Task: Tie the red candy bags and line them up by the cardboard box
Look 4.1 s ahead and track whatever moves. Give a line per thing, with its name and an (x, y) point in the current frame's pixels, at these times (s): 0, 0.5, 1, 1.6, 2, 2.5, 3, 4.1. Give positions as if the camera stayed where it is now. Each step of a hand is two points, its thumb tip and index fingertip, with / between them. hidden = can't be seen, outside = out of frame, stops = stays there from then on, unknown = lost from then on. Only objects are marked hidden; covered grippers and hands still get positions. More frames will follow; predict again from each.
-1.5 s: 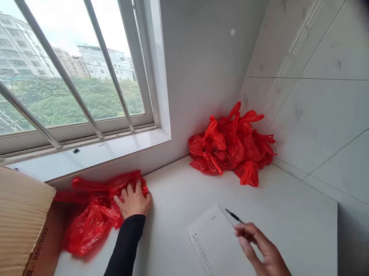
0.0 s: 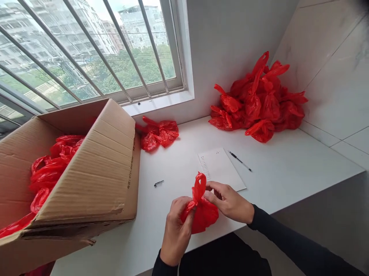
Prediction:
red plastic candy bag: (200, 212) (203, 212) (200, 211) (192, 214) (192, 212) (195, 209) (195, 210) (205, 214)
left hand: (194, 206)/(198, 199) (196, 206)/(200, 214) (189, 203)/(189, 198) (180, 208)/(179, 207) (177, 210)/(176, 205) (184, 210)/(186, 204) (173, 202)/(173, 200) (178, 214)/(179, 204)
right hand: (204, 195)/(198, 193) (208, 176)/(207, 181) (220, 174)/(219, 177) (216, 190)/(212, 189) (204, 197)/(203, 198) (210, 192)/(209, 193) (223, 191)/(225, 199) (206, 221)/(199, 194)

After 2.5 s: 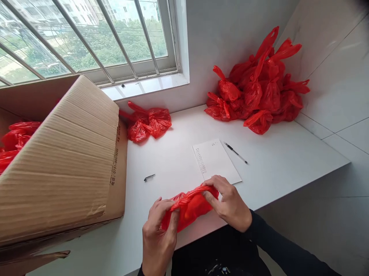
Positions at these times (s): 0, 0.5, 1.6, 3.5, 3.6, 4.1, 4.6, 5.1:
red plastic candy bag: (189, 208) (189, 210) (199, 214) (188, 226) (185, 232) (194, 217) (183, 220) (182, 218)
left hand: (176, 210)/(179, 203) (163, 204)/(163, 201) (169, 219)/(171, 204) unknown
right hand: (205, 190)/(204, 191) (221, 190)/(222, 198) (201, 220)/(193, 191) (192, 221)/(183, 207) (197, 217)/(187, 206) (190, 219)/(180, 218) (195, 188)/(187, 190) (191, 206)/(185, 200)

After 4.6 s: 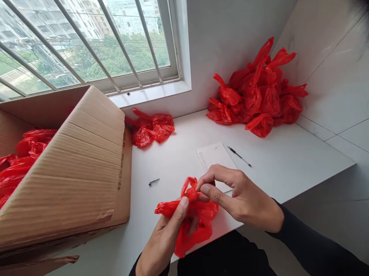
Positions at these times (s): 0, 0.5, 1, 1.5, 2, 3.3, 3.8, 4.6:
red plastic candy bag: (193, 220) (192, 218) (197, 218) (196, 211) (190, 210) (178, 137) (176, 125) (179, 123)
red plastic candy bag: (229, 95) (229, 95) (229, 95) (229, 95) (229, 95) (229, 95) (229, 95) (220, 91)
left hand: (189, 198)/(192, 225) (190, 200)/(198, 207) (183, 208)/(194, 194) (173, 219)/(176, 200) (195, 218)/(193, 197) (169, 121)/(167, 121) (184, 127)/(180, 119) (187, 125)/(181, 114)
right hand: (203, 189)/(196, 190) (200, 207)/(193, 200) (193, 197)/(183, 196) (208, 180)/(208, 185) (206, 195)/(200, 185) unknown

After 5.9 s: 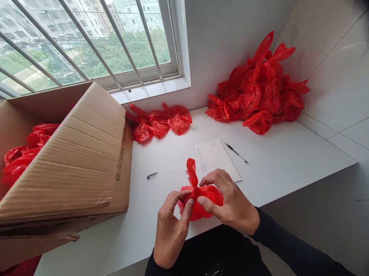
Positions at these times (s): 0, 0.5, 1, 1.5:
left hand: (192, 200)/(192, 191) (192, 201)/(193, 193) (191, 203)/(190, 191) (189, 208)/(189, 197)
right hand: (203, 196)/(202, 187) (214, 171)/(215, 177) (201, 195)/(199, 191) (207, 192)/(208, 193)

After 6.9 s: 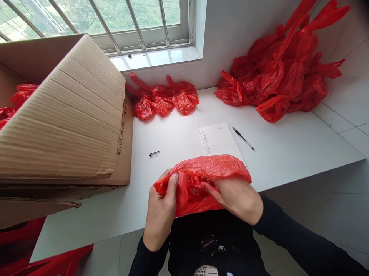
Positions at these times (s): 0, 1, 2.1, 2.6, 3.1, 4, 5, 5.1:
red plastic candy bag: (202, 185) (203, 182) (209, 177) (206, 173) (202, 175) (210, 178) (201, 175) (200, 176)
left hand: (177, 173)/(186, 174) (185, 167)/(189, 159) (176, 178)/(179, 167) (168, 155)/(186, 164) (170, 147)/(182, 152) (200, 155)/(206, 177) (171, 190)/(177, 176) (169, 195)/(174, 182)

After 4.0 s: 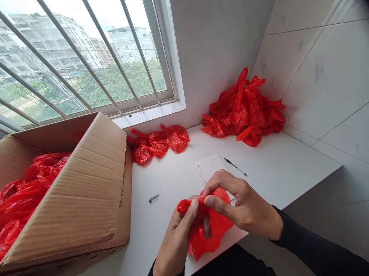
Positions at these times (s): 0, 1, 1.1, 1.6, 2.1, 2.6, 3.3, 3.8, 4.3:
red plastic candy bag: (209, 222) (205, 217) (205, 219) (202, 218) (202, 220) (202, 222) (206, 225) (162, 183) (142, 172)
left hand: (198, 201)/(207, 220) (180, 241)/(183, 223) (178, 248)/(181, 231) (208, 221)/(208, 202) (209, 222)/(208, 202) (209, 221)/(207, 202) (204, 231)/(208, 213) (150, 177)/(148, 175) (156, 171)/(151, 162)
right hand: (208, 205)/(207, 205) (220, 185)/(223, 192) (224, 184)/(226, 193) (216, 211)/(204, 195) (218, 214)/(204, 197) (217, 214)/(203, 198) (219, 211)/(208, 198) (232, 204)/(228, 191) (227, 206)/(221, 198)

